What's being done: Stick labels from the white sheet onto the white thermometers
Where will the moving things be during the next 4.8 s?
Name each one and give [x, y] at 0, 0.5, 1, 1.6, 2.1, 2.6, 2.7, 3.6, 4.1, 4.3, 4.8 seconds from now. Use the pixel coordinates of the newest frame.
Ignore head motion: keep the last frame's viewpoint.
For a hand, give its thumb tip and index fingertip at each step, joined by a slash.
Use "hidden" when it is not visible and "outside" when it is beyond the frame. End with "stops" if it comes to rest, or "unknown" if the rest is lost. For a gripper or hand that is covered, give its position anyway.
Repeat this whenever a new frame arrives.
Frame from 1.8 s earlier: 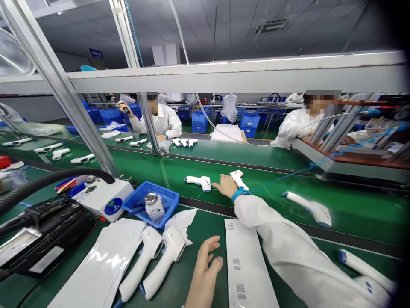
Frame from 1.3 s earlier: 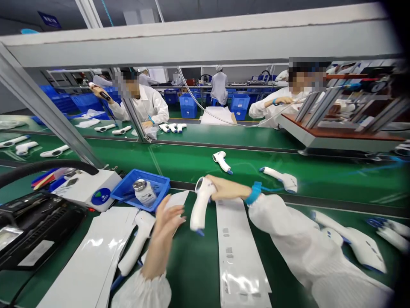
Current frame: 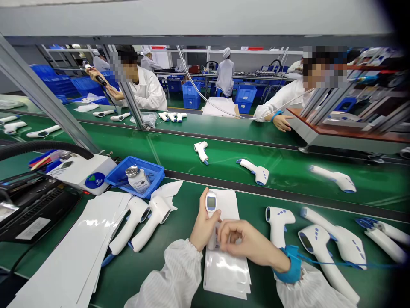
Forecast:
white and blue thermometer: [211, 210] [218, 217] [219, 219] [219, 220] [218, 220] [217, 222] [218, 222] [214, 220] [209, 215] [206, 211] [208, 184]
small clear printed label: [218, 235] [220, 208] [221, 211] [220, 208] [219, 207] [219, 210] [220, 212] [218, 210] [216, 207] [213, 205] [215, 188]
left hand: [220, 209]/[207, 188] [225, 219]/[215, 195] [226, 220]/[215, 195] [219, 212]/[213, 196] [219, 212]/[215, 197] [214, 210]/[213, 200] [216, 214]/[214, 200] [220, 220]/[213, 196] [221, 234]/[212, 192] [220, 230]/[210, 189] [201, 193]/[204, 162]
right hand: [221, 249]/[224, 250] [223, 204]/[224, 207] [222, 202]/[223, 205] [223, 202]/[222, 205] [220, 201]/[220, 201] [218, 208]/[214, 202] [221, 203]/[216, 203] [218, 206]/[216, 199] [212, 212]/[211, 197] [210, 204]/[209, 193] [214, 204]/[214, 184]

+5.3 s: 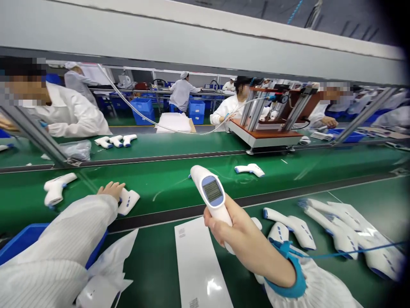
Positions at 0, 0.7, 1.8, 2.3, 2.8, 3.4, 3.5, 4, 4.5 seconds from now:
white and blue thermometer: [212, 197] [156, 171] [105, 199] stops
white and blue thermometer: [127, 199] [130, 201] outside outside outside outside outside [175, 303] [195, 301]
white and blue thermometer: [255, 202] [255, 202] [253, 270] [238, 266] stops
white and blue thermometer: [251, 169] [251, 169] [251, 169] [223, 175] [256, 243] [256, 234] stops
small clear printed label: [194, 303] [194, 303] [194, 303] [194, 303] [194, 303] [194, 303] [194, 303] outside [194, 297]
left hand: [130, 192]/[128, 186] [135, 195]/[130, 195] [102, 292]/outside outside/[125, 294] unknown
right hand: [208, 222]/[209, 220] [163, 182]/[166, 175] [241, 243]/[233, 252] [226, 176]/[227, 172] [236, 222]/[222, 221] [201, 298]/[195, 303] [198, 295]/[194, 302] outside [197, 286]/[199, 292]

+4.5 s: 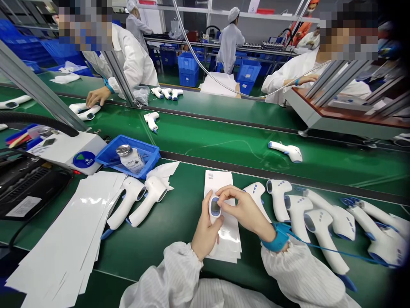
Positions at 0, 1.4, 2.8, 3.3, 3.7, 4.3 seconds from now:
white and blue thermometer: [215, 210] [215, 211] [192, 131] stops
white and blue thermometer: [287, 151] [287, 151] [227, 180] [188, 211] [209, 216] [205, 207]
left hand: [223, 213]/[211, 191] [214, 209]/[209, 192] [215, 183]/[209, 170] [196, 200]/[179, 183] [216, 207]/[204, 189] [212, 203]/[202, 185]
right hand: [219, 201]/[220, 205] [216, 199]/[215, 196] [220, 179]/[217, 164] [225, 220]/[226, 202] [221, 186]/[217, 185] [214, 185]/[214, 187]

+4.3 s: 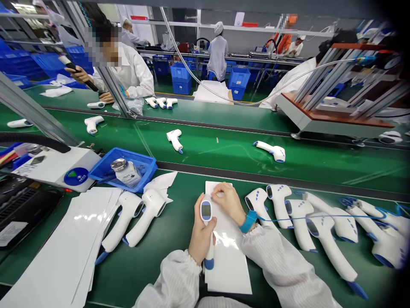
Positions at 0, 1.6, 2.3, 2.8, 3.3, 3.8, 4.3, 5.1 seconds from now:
white and blue thermometer: [207, 222] hidden [214, 226] [214, 227] [206, 210] [206, 225] [205, 223] [206, 159]
small clear printed label: [213, 193] [215, 211] [215, 211] [214, 210] [211, 205] [209, 208] [208, 208] [208, 149]
right hand: [214, 194]/[214, 197] [218, 205]/[219, 209] [219, 205]/[218, 208] [216, 201]/[215, 203] [212, 208]/[215, 209] [208, 206]/[209, 198] [205, 217]/[203, 196] [217, 175]/[220, 169]

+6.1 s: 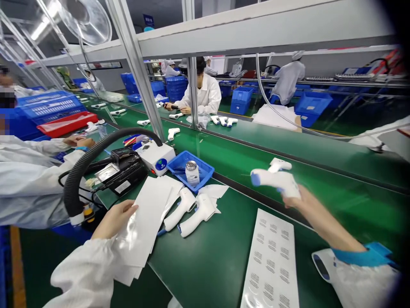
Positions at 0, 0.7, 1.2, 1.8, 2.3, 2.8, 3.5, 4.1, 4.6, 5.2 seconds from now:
white and blue thermometer: [267, 170] [347, 297] [347, 271] [329, 264] [320, 257] [317, 258] [309, 261] [314, 264] [310, 260] [293, 234]
glossy white label sheet: [142, 221] [174, 212] stops
small clear printed label: hidden [288, 274] [290, 272] [281, 245] [280, 245] [279, 245] [279, 244] [279, 244] [279, 242] [262, 219]
left hand: [142, 204]/[139, 204] [277, 264]/[255, 230] [288, 255]/[267, 222] [285, 255]/[269, 223] [281, 258]/[271, 223] [282, 258]/[271, 223] [274, 249]/[266, 225] [274, 251]/[268, 226] [275, 247]/[269, 225] [264, 225]/[251, 205]

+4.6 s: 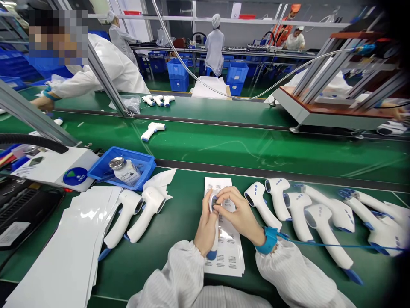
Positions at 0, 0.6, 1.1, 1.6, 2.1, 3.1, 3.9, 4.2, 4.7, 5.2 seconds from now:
white and blue thermometer: [258, 201] [258, 201] [262, 206] [219, 218] stops
white and blue thermometer: [214, 216] [206, 198] [206, 143] stops
small clear printed label: [215, 202] [202, 189] hidden hidden hidden hidden hidden hidden hidden hidden
small clear printed label: hidden hidden [230, 202] [230, 202] [232, 200] [219, 203] stops
left hand: [215, 206]/[211, 190] [203, 194]/[193, 180] [204, 206]/[203, 196] [222, 204]/[205, 186] [224, 208]/[209, 188] [225, 210]/[214, 188] [227, 210]/[215, 187] [226, 209]/[214, 188] [220, 208]/[214, 191] [219, 209]/[214, 191]
right hand: [216, 205]/[218, 203] [209, 210]/[209, 202] [249, 194]/[250, 185] [215, 253]/[212, 226] [234, 197]/[230, 197] [224, 202]/[222, 204] stops

